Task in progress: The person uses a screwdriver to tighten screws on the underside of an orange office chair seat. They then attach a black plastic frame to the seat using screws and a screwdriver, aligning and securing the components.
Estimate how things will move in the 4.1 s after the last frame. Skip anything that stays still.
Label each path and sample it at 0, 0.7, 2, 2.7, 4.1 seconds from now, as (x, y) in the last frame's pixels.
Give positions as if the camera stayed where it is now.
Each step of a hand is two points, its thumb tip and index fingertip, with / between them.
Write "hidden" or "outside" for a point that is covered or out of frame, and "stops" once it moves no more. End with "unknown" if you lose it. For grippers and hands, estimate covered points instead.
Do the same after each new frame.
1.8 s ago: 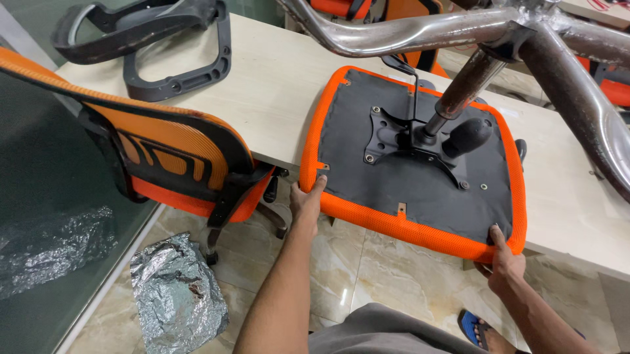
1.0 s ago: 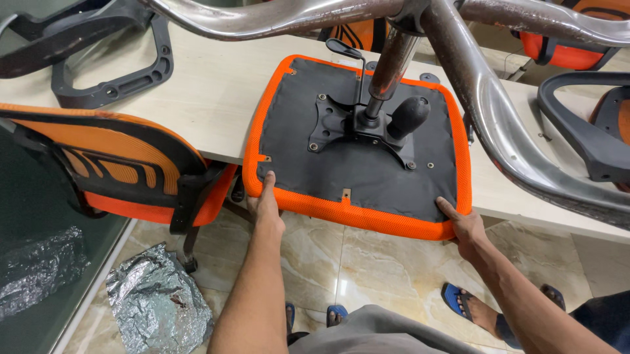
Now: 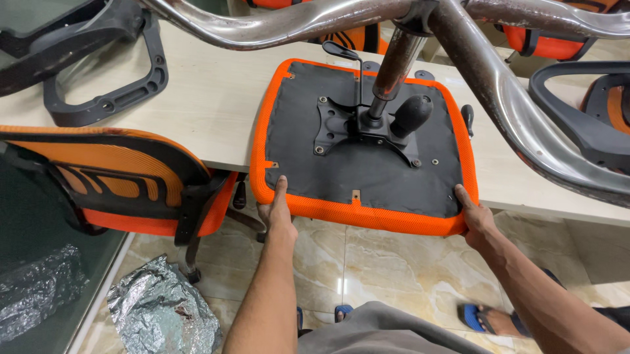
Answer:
orange chair seat with chrome base: (364, 144) (364, 143) (374, 145) (376, 135) (376, 135)
black perforated armrest with silver trim: (64, 41) (64, 41) (64, 41) (64, 41) (50, 17)
plain black plastic armrest frame: (108, 77) (108, 77) (108, 77) (108, 77) (106, 48)
left hand: (284, 179)/(270, 182) (282, 177)/(265, 181) (261, 180)/(253, 174) (167, 94)/(170, 84) (47, 60)/(23, 28)
right hand: (458, 187)/(458, 195) (460, 189)/(461, 194) (309, 191)/(312, 171) (161, 113)/(163, 106) (101, 66)/(120, 85)

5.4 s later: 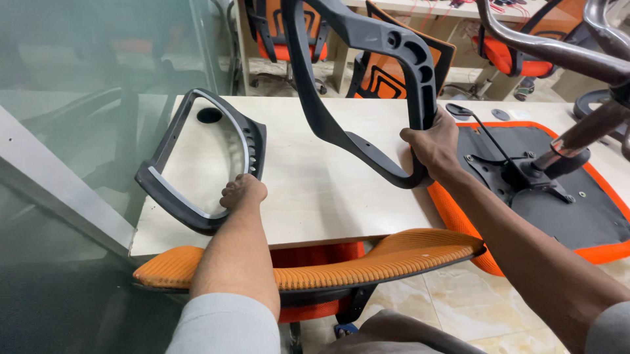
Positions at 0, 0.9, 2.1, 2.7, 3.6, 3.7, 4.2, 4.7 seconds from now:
black perforated armrest with silver trim: (205, 159) (291, 191) (211, 162) (232, 132) (411, 188) (437, 188) (580, 223) outside
plain black plastic armrest frame: (362, 88) (383, 147) (353, 152) (342, 152) (414, 182) stops
left hand: (256, 187)/(237, 181) (437, 104)/(390, 103) (269, 210)/(238, 195) (279, 149)/(265, 153) (293, 129)/(312, 124) (291, 138)/(320, 127) (373, 154)/(422, 153) (473, 212)/(457, 216)
right hand: (405, 134)/(416, 127) (447, 171)/(454, 154) (393, 176)/(396, 179) (369, 178)/(366, 191) (407, 154)/(380, 182) (423, 136)/(412, 168) (606, 148)/(533, 166) outside

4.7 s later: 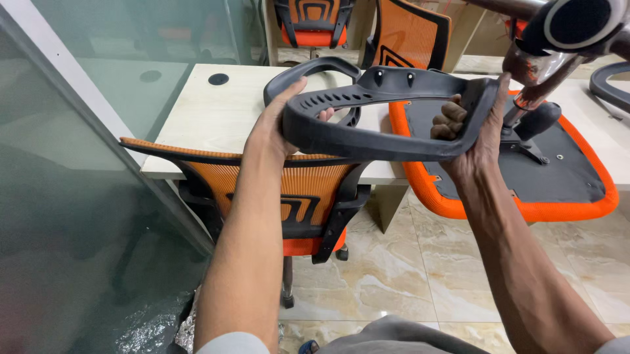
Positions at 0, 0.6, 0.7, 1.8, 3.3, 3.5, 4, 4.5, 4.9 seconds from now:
black perforated armrest with silver trim: (389, 113) (467, 135) (477, 140) (528, 229) (474, 224) (471, 236) (481, 243) (476, 223) (450, 221)
left hand: (302, 79)/(314, 98) (384, 114)/(373, 123) (397, 106)/(391, 116) (468, 183)/(442, 188) (429, 172)/(409, 193) (438, 187)/(414, 201) (440, 193)/(427, 208) (414, 181)/(402, 190) (416, 116)/(404, 124)
right hand: (517, 78)/(465, 101) (591, 121)/(534, 134) (603, 129)/(549, 139) (491, 198)/(483, 207) (495, 207)/(504, 216) (472, 236)/(489, 203) (491, 250)/(494, 226) (476, 230)/(470, 202) (461, 224)/(450, 197)

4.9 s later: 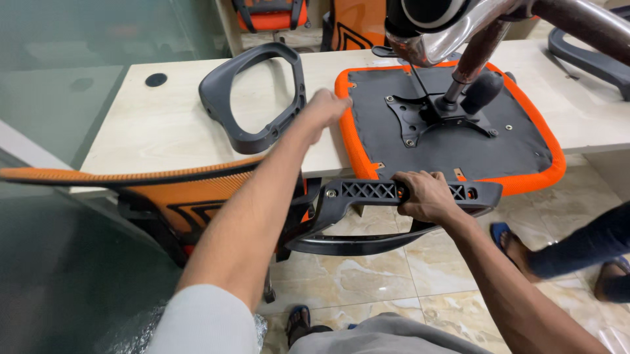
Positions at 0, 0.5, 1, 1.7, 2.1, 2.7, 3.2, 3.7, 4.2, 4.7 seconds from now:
black perforated armrest with silver trim: (389, 211) (393, 210) (395, 211) (417, 225) (433, 196) (386, 147) (296, 84) (290, 100) (274, 102) (274, 113)
plain black plastic armrest frame: (253, 96) (245, 83) (251, 62) (277, 72) (261, 74) (203, 81) (175, 86) (117, 62) (91, 36) (188, 15)
left hand: (352, 101)/(342, 110) (282, 140)/(270, 124) (296, 95)/(285, 106) (291, 49)/(288, 75) (290, 88)/(275, 107) (247, 108)/(222, 115) (218, 120)/(194, 115) (146, 81)/(146, 100) (107, 30)/(130, 63) outside/(253, 29)
right hand: (405, 211)/(394, 184) (398, 203)/(388, 180) (400, 200)/(391, 183) (433, 224)/(422, 194) (447, 192)/(454, 168) (400, 144)/(414, 138) (290, 79)/(298, 66) (265, 120)/(269, 105) (254, 127)/(257, 112) (260, 86)/(265, 63)

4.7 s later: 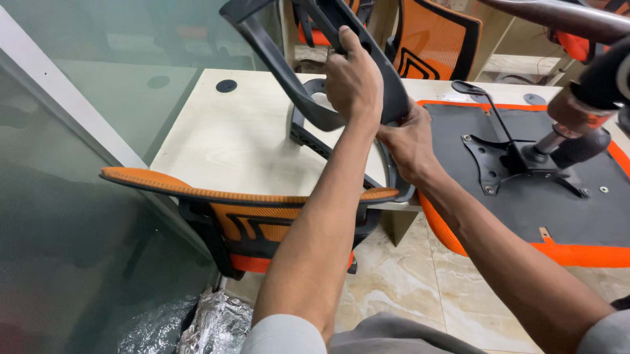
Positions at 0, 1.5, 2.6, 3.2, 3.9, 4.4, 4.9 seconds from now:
plain black plastic armrest frame: (320, 54) (608, 215) (508, 280) (462, 266) (461, 263) (463, 269) (472, 291)
left hand: (344, 27)/(361, 63) outside (540, 253)/(548, 269) (488, 226)/(487, 241) (490, 231)/(493, 249) (490, 243)/(489, 250) (490, 251)/(461, 284)
right hand: (363, 126)/(370, 102) outside outside/(627, 271) (572, 269)/(569, 260) (562, 277)/(579, 258) (565, 286)/(585, 270) (543, 296)/(557, 281)

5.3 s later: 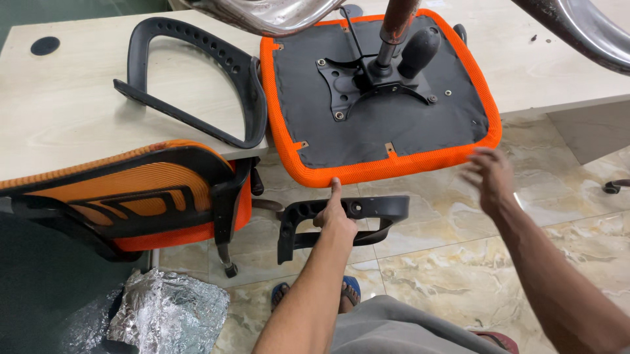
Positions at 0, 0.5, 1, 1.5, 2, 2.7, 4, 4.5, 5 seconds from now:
orange chair seat with chrome base: (379, 93) (377, 94) (373, 89) (354, 100) (361, 97) (367, 101) (342, 93) (345, 103) (355, 111)
plain black plastic armrest frame: (343, 221) (328, 213) (309, 192) (286, 193) (306, 205) (325, 239) (315, 208) (324, 213) (333, 218)
left hand: (333, 177)/(327, 212) (330, 170)/(327, 193) (301, 143)/(306, 166) (271, 133)/(287, 149) (323, 170)/(321, 183) (343, 207)/(338, 213) (323, 170)/(321, 173) (324, 171)/(327, 178) (343, 182)/(341, 191)
right hand: (472, 154)/(474, 147) (466, 127)/(474, 132) (453, 142)/(467, 146) (416, 172)/(440, 182) (359, 182)/(377, 197) (454, 112)/(444, 119) (434, 148)/(427, 151) (420, 164)/(413, 169) (419, 129)/(410, 141)

